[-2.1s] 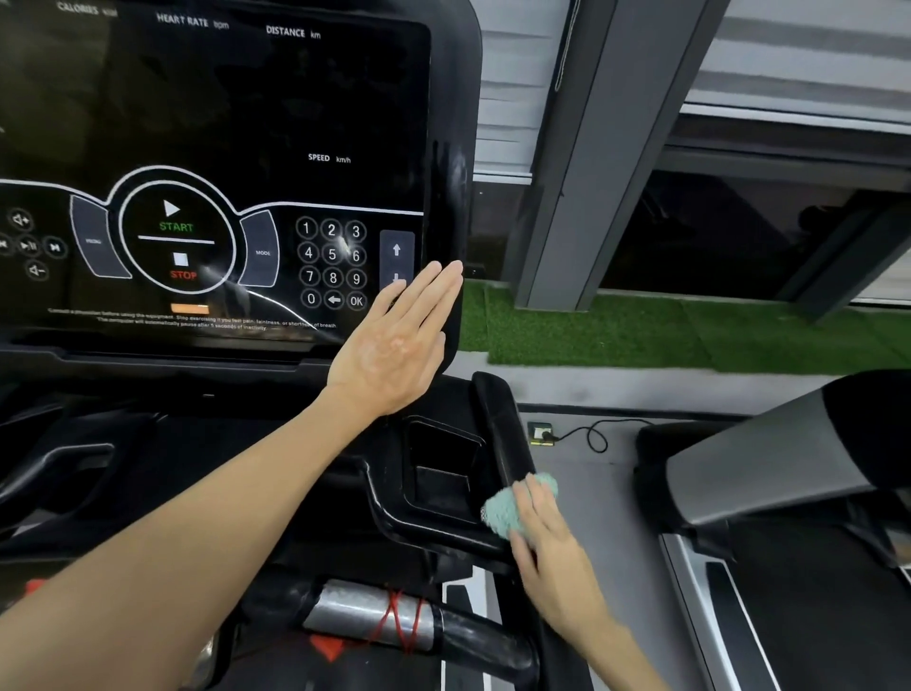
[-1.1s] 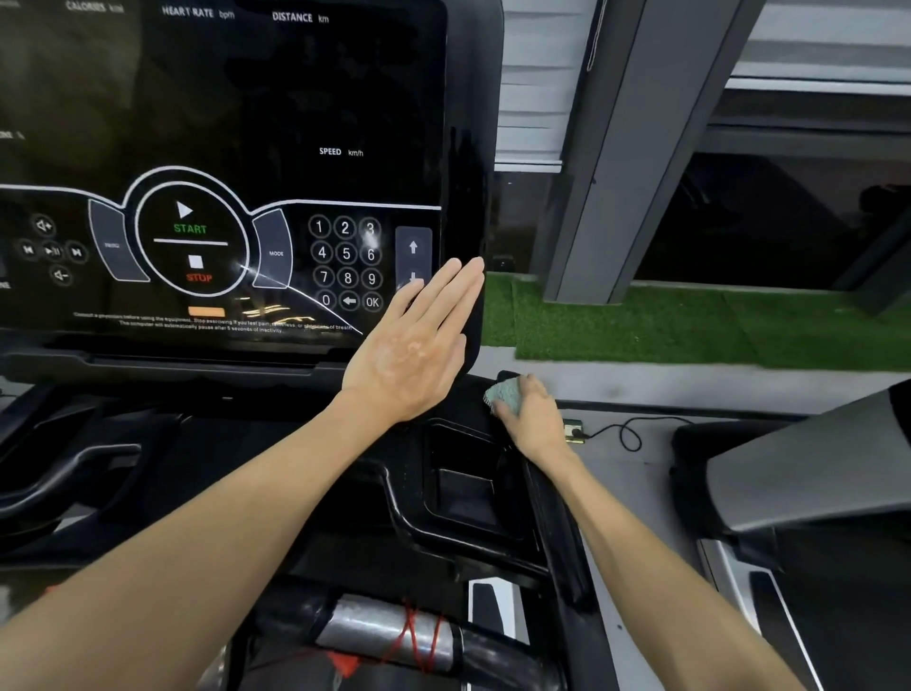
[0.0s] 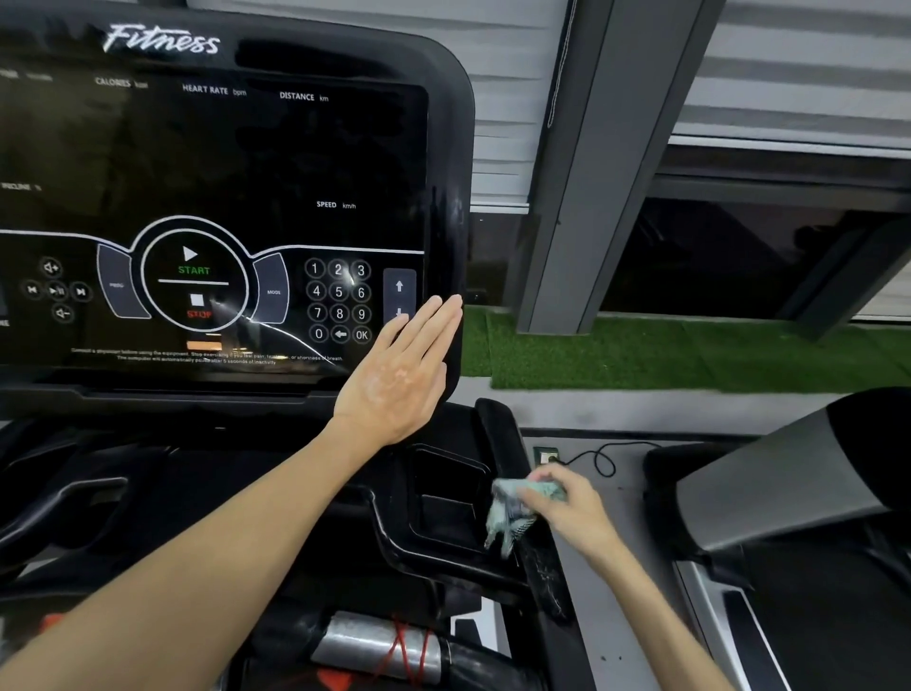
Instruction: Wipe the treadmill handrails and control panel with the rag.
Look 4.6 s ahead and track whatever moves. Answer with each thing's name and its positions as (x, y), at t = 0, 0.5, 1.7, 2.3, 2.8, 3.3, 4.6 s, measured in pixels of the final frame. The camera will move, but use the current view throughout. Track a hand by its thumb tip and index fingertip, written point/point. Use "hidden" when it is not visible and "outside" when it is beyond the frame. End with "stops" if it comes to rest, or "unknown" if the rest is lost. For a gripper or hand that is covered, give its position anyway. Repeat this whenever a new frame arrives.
mint green cleaning rag: (515, 507) (502, 500) (518, 512) (474, 425) (452, 457) (434, 440) (390, 514)
right hand: (519, 492)/(527, 490) (493, 512)/(508, 462) (504, 549)/(496, 505) (471, 434)/(467, 421) (457, 485)/(446, 441) (441, 442)/(430, 412) (397, 527)/(393, 474)

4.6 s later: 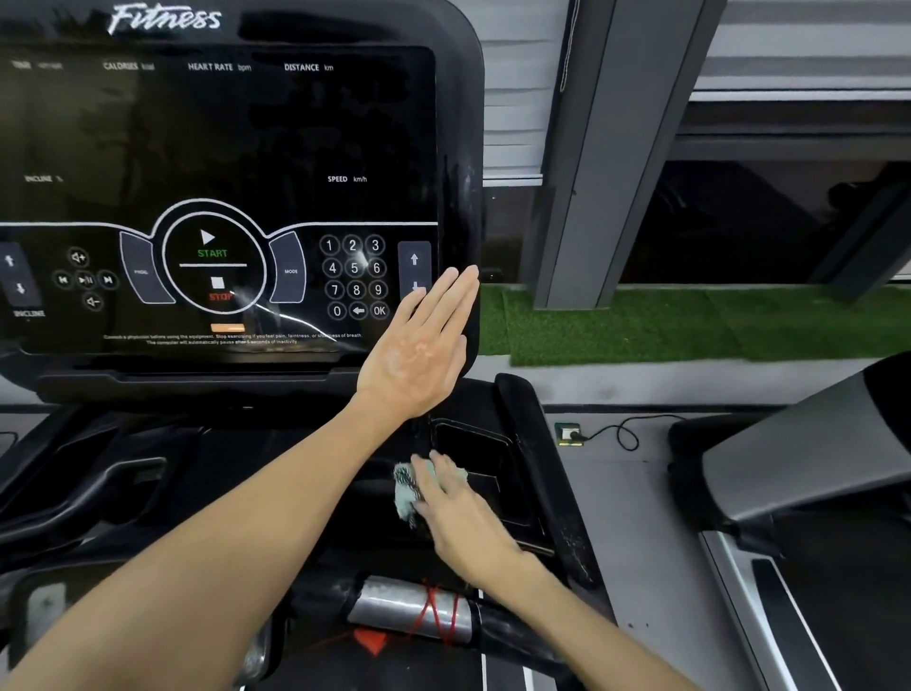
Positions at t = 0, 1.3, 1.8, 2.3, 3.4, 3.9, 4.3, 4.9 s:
mint green cleaning rag: (416, 486) (535, 398) (546, 373) (537, 365) (574, 364) (509, 352) (509, 341) (504, 329)
left hand: (458, 333)/(466, 275) (531, 378)/(529, 353) (512, 332)/(523, 340) (516, 331)/(538, 328) (530, 364)/(547, 324) (540, 287)/(551, 269) (504, 268)/(523, 248) (460, 279)/(435, 202)
right hand: (423, 498)/(417, 448) (542, 392)/(527, 392) (579, 352)/(546, 364) (595, 328)/(595, 383) (632, 205)/(599, 236) (535, 441)/(532, 377) (591, 341)/(580, 343) (596, 354)/(596, 311)

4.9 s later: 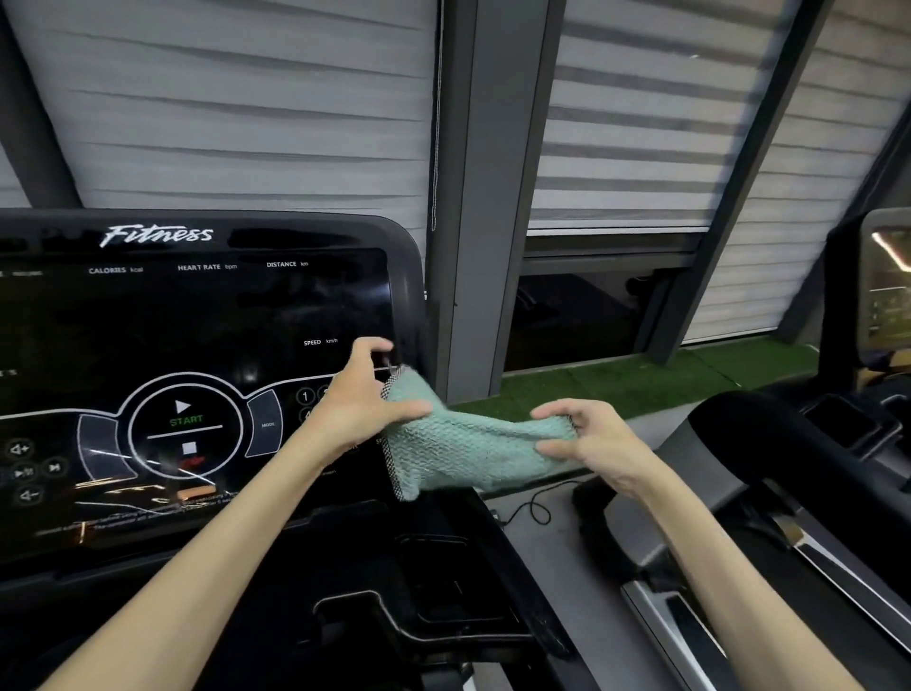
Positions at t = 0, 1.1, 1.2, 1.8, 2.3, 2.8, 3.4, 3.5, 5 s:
mint green cleaning rag: (470, 445) (487, 447) (488, 452) (508, 452) (501, 460) (448, 498) (488, 559) (507, 583) (420, 642)
left hand: (434, 413)/(400, 354) (463, 395)/(489, 391) (462, 395)/(481, 375) (489, 436)/(490, 436) (455, 406)/(452, 384) (455, 408)/(447, 372) (453, 408)/(446, 372) (452, 408)/(449, 369) (452, 429)/(449, 384)
right hand: (538, 451)/(530, 419) (506, 430)/(508, 394) (508, 437)/(505, 393) (512, 438)/(508, 436) (490, 456)/(499, 449) (446, 498)/(444, 486) (493, 574)/(474, 557) (510, 599)/(492, 574) (429, 666)/(397, 618)

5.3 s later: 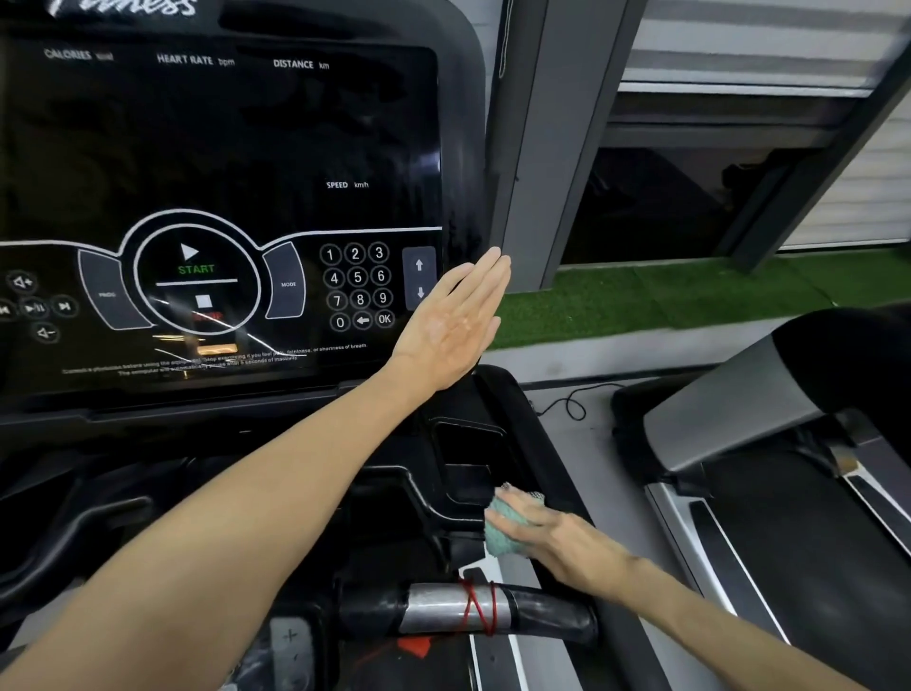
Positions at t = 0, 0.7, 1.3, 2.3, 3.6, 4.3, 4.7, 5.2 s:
mint green cleaning rag: (507, 524) (429, 424) (438, 507) (523, 462) (597, 607) (588, 585) (573, 615) (546, 597)
left hand: (500, 313)/(502, 257) (500, 313)/(504, 258) (498, 314)/(502, 260) (517, 343)/(526, 333) (550, 557)/(569, 571) (390, 571)/(389, 516) (340, 602)/(314, 535) (334, 602)/(314, 541)
right hand: (516, 539)/(482, 502) (438, 423)/(431, 394) (448, 504)/(427, 472) (542, 445)/(511, 422) (640, 650)/(613, 594) (588, 607)/(595, 578) (558, 662)/(572, 589) (549, 624)/(554, 571)

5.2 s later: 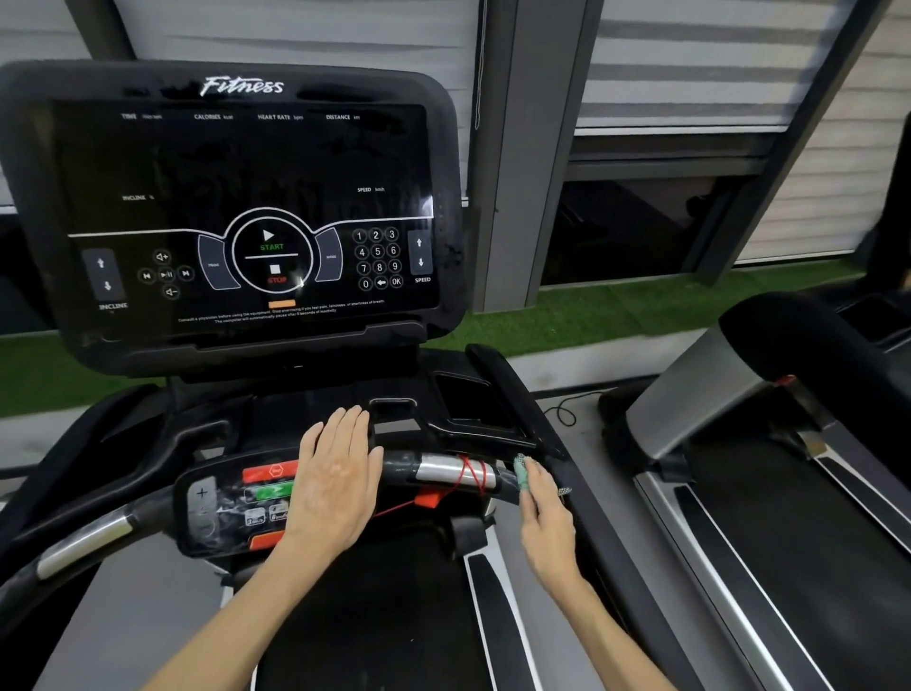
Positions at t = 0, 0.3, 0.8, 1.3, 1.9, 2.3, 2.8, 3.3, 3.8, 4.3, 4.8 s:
mint green cleaning rag: (522, 474) (491, 473) (482, 464) (523, 478) (508, 470) (421, 455) (394, 446) (386, 446) (390, 456) (411, 461) (386, 461)
left hand: (373, 448)/(355, 423) (370, 449)/(354, 425) (370, 450)/(357, 432) (370, 450)/(356, 432) (369, 450)/(359, 440) (370, 451)/(359, 438) (340, 460)/(331, 435) (333, 467)/(335, 448) (332, 461)/(340, 446) (333, 459)/(341, 441) (377, 492)/(339, 435)
right hand: (525, 491)/(527, 457) (505, 493)/(489, 451) (488, 494)/(480, 448) (526, 499)/(530, 463) (519, 478)/(502, 458) (434, 481)/(415, 443) (400, 478)/(386, 427) (402, 455)/(384, 419) (405, 468)/(387, 422) (424, 485)/(409, 436) (398, 473)/(375, 435)

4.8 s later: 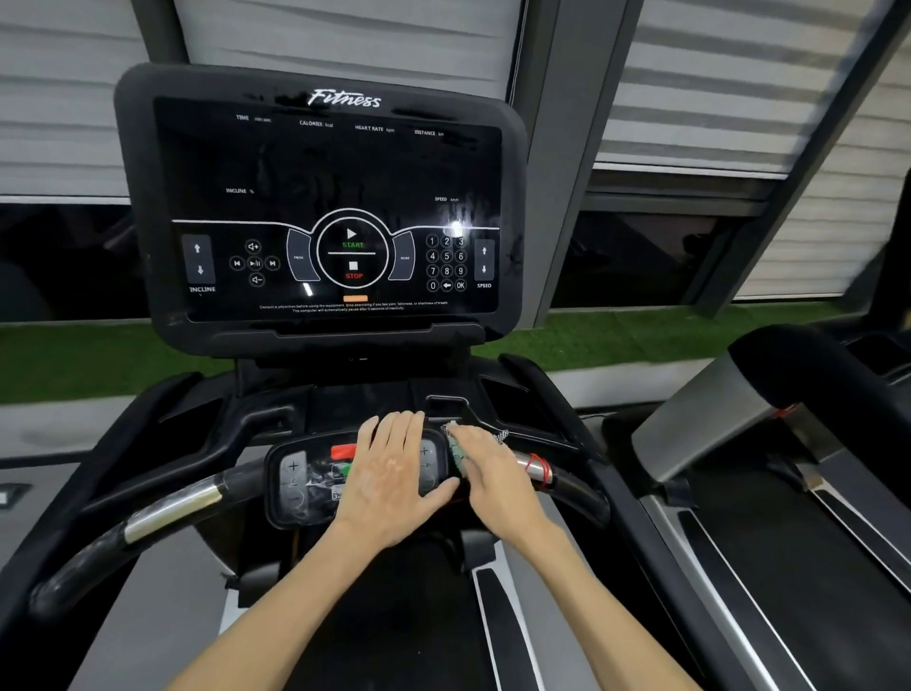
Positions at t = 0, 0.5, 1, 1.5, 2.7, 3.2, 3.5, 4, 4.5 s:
mint green cleaning rag: (458, 449) (454, 443) (465, 465) (469, 446) (456, 442) (456, 434) (523, 457) (463, 451) (569, 486)
left hand: (453, 476)/(412, 423) (453, 474)/(414, 422) (446, 474)/(417, 421) (446, 476)/(416, 420) (445, 474)/(417, 420) (449, 477)/(417, 424) (448, 474)/(415, 424) (444, 474)/(413, 424) (444, 458)/(413, 428)
right hand: (470, 461)/(448, 424) (467, 455)/(445, 416) (499, 492)/(461, 450) (488, 459)/(461, 427) (466, 458)/(450, 418) (463, 466)/(445, 428) (538, 483)/(506, 436) (478, 467)/(454, 432) (580, 503)/(570, 464)

